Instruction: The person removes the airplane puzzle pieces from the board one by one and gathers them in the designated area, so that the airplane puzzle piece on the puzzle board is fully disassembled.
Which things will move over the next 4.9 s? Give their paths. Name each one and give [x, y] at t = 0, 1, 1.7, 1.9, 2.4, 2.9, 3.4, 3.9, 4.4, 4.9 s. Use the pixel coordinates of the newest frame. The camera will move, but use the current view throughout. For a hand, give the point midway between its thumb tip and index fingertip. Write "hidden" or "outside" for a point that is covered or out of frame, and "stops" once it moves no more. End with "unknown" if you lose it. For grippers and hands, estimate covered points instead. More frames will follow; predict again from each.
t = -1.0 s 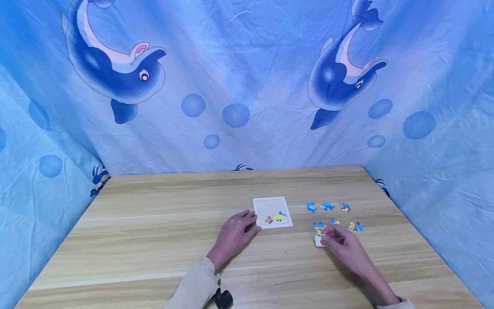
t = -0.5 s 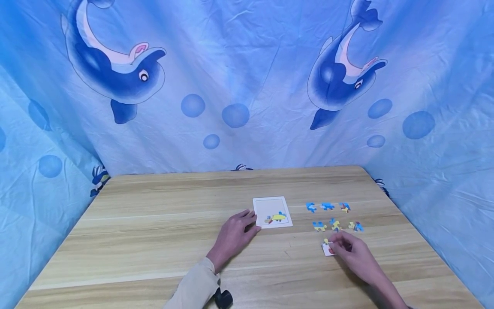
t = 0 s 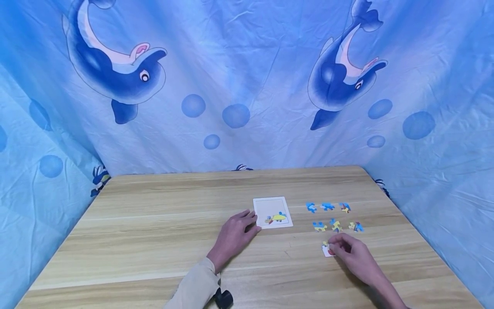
right hand: [327, 247] [309, 235] [275, 226] [271, 223] [269, 222] [270, 221] stops

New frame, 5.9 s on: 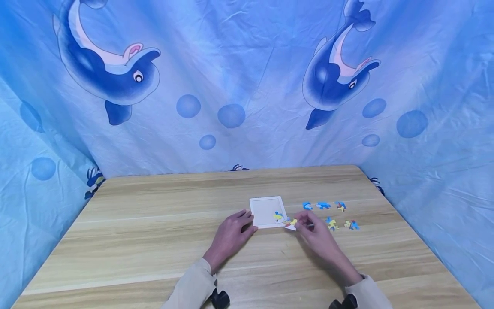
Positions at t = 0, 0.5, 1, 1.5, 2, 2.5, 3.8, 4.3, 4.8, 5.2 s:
yellow and white edge puzzle piece: [291, 224] [305, 227] [322, 231] [336, 235] [341, 243] [343, 245] stops
right hand: [292, 225] [308, 226] [324, 230] [339, 234] [344, 239] [346, 241] [344, 244] [345, 241] [340, 233] [319, 226]

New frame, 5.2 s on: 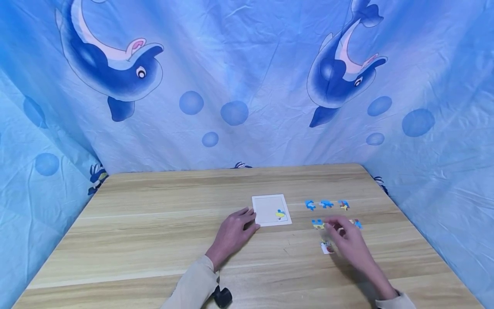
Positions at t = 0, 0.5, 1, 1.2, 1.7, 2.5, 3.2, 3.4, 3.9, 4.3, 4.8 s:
right hand: [322, 226] [298, 221] [283, 219] [280, 217] stops

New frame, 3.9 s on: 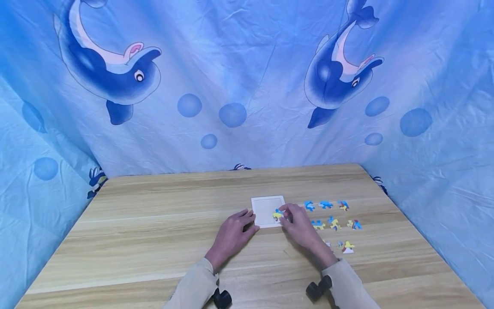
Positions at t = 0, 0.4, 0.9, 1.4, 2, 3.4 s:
yellow and blue corner puzzle piece: [278, 215] [276, 215] [277, 216] [291, 217] [309, 223] [358, 238]
right hand: [276, 217] [275, 218] [277, 217] [290, 219] [310, 223] [360, 236]

